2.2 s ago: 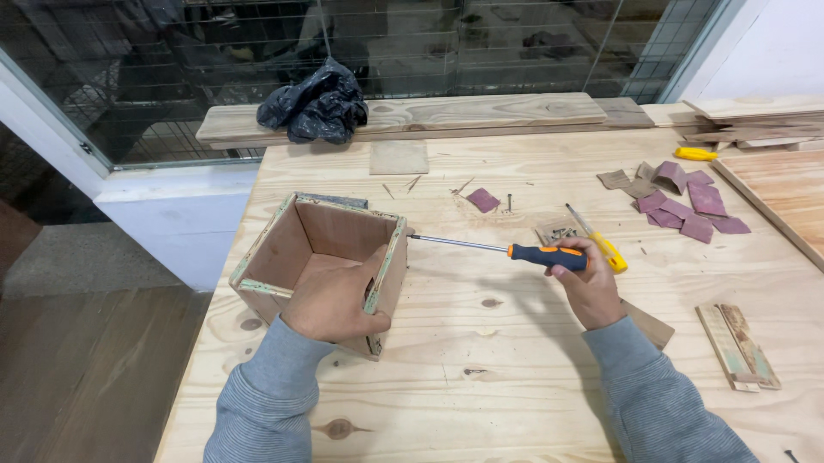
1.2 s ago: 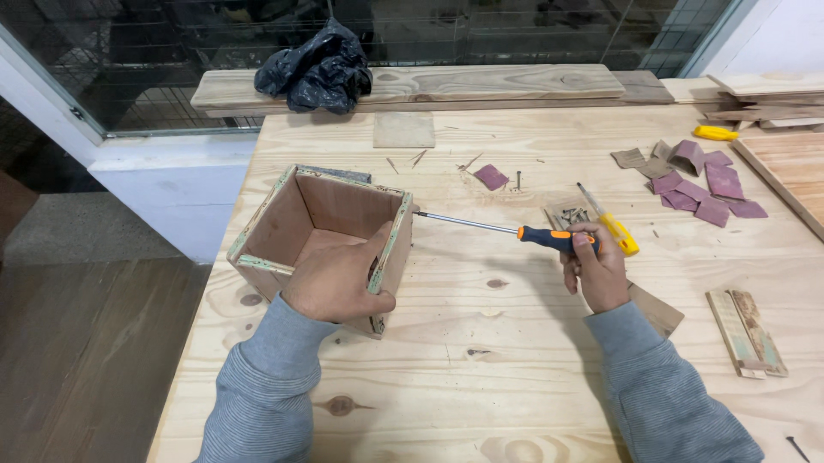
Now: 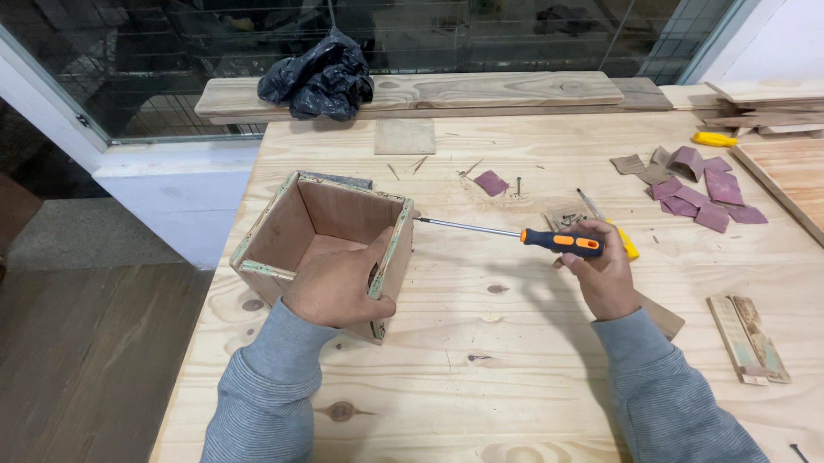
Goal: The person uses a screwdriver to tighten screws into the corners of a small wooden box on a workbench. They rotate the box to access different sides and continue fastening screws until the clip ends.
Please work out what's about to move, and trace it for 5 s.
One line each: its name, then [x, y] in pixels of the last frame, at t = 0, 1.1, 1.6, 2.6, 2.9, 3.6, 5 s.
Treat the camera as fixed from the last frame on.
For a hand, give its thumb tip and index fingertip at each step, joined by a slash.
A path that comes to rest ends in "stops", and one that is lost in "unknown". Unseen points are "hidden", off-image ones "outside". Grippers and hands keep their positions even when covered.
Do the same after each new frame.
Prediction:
black and orange screwdriver: [532, 237] [531, 241] [534, 238] [533, 241] [534, 241] [537, 232] [501, 259]
small metal screw: [417, 219] [417, 218] [417, 218] [418, 219] [418, 220] [420, 219] [432, 211]
right hand: [563, 255]/[583, 222] [591, 235]/[580, 221] [573, 249]/[582, 228] [583, 242]/[574, 231] [583, 241]/[572, 228] [580, 259]/[589, 226] [442, 211]/[439, 227]

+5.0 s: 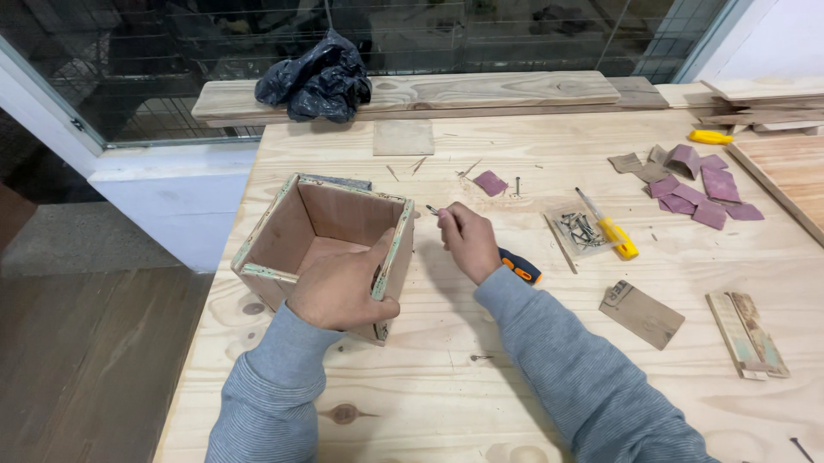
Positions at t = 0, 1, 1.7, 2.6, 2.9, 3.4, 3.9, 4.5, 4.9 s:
black and orange screwdriver: [503, 258] [532, 230] [524, 236] [525, 238] [510, 247] [525, 244] stops
right hand: [444, 211]/[441, 228] [566, 237]/[568, 219] [564, 248]/[561, 231] [565, 251]/[564, 233] [546, 255]/[548, 248] [566, 248]/[567, 248] stops

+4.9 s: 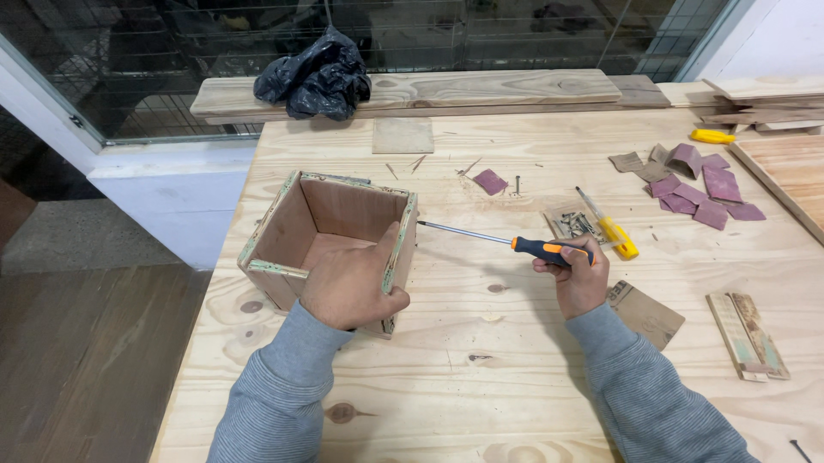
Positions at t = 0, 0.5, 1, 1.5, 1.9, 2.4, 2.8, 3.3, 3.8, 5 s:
black and orange screwdriver: [521, 244] [518, 242] [521, 238] [522, 244] [522, 239] [525, 234] [525, 237] [524, 242] [528, 237] [538, 230]
small metal screw: [417, 223] [416, 222] [418, 222] [418, 222] [418, 222] [418, 223] [419, 223] [420, 223] [421, 224] [443, 196]
right hand: [564, 248]/[565, 250] [557, 237]/[551, 253] [576, 234]/[569, 217] [571, 235]/[565, 227] [577, 238]/[572, 229] [564, 250]/[577, 220] [569, 251]/[572, 222] [580, 229]/[555, 243] [571, 263]/[576, 221] [577, 233]/[572, 227]

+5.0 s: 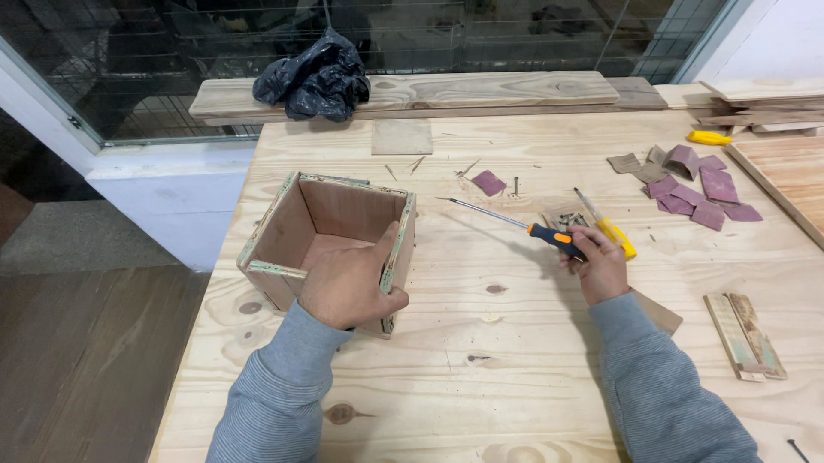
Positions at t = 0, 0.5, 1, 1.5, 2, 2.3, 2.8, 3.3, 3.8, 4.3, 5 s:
small open wooden box: [332, 251] [331, 253] [331, 254] [330, 252] [332, 245] [333, 230] stops
black and orange screwdriver: [537, 231] [528, 266] [523, 265] [523, 265] [525, 270] [529, 256] [518, 281] [516, 281] [515, 285] [515, 275] [518, 275]
small metal screw: [443, 198] [450, 231] [454, 233] hidden hidden hidden hidden hidden hidden hidden hidden
left hand: [396, 293]/[393, 227] [395, 295]/[392, 229] [396, 296]/[391, 231] [400, 296]/[393, 230] [406, 292]/[396, 227] [404, 265]/[404, 226] [394, 264]/[396, 217] stops
right hand: [576, 235]/[571, 228] [549, 279]/[547, 261] [451, 245]/[466, 242] [513, 217]/[518, 218] [550, 295]/[551, 271] [561, 271]/[568, 256] [552, 286]/[557, 274] [551, 285]/[554, 273] [554, 275]/[544, 282] [578, 258]/[549, 263] [566, 291]/[562, 246]

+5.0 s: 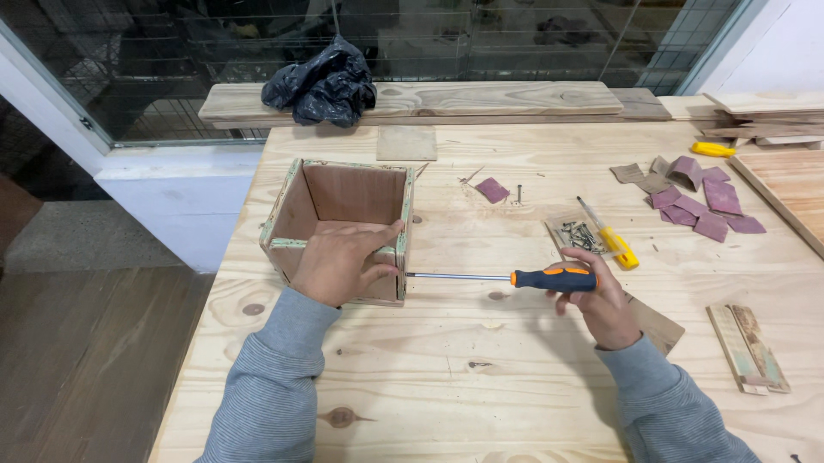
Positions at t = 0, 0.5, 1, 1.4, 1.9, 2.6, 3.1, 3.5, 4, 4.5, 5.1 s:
black and orange screwdriver: [521, 279] [520, 285] [523, 277] [523, 277] [526, 276] [528, 277] [528, 282] [526, 282] [532, 279] [529, 278] [538, 271]
right hand: [569, 297]/[566, 252] [577, 272]/[553, 283] [565, 294]/[569, 264] [585, 269]/[566, 261] [570, 289]/[586, 251] [571, 294]/[582, 252] [591, 268]/[562, 276] [590, 267]/[564, 277] [577, 296]/[590, 253] [602, 262]/[574, 255] [577, 272]/[571, 264]

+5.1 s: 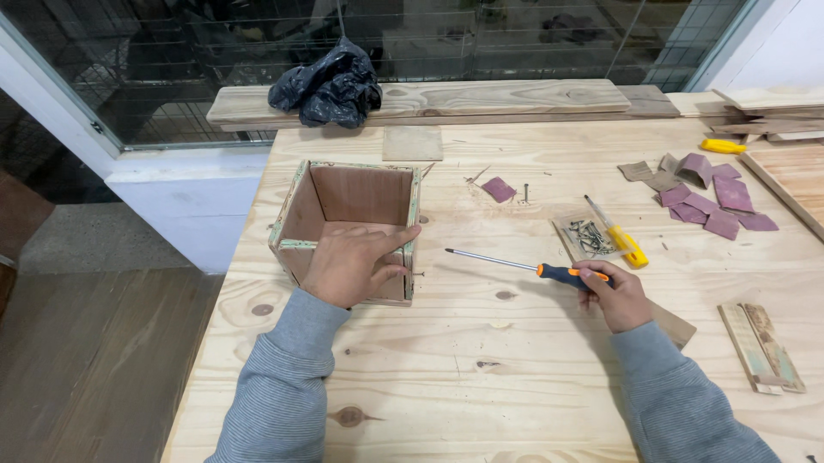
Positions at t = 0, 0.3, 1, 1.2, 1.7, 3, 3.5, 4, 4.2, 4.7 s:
black and orange screwdriver: [545, 271] [518, 282] [520, 283] [520, 283] [517, 282] [524, 290] stops
small metal screw: [418, 274] [418, 274] [529, 235] [555, 226] hidden hidden hidden hidden hidden hidden
right hand: [584, 272]/[578, 264] [539, 295]/[537, 277] [454, 260]/[451, 259] [559, 229]/[562, 226] [540, 302]/[544, 271] [560, 285]/[562, 280] stops

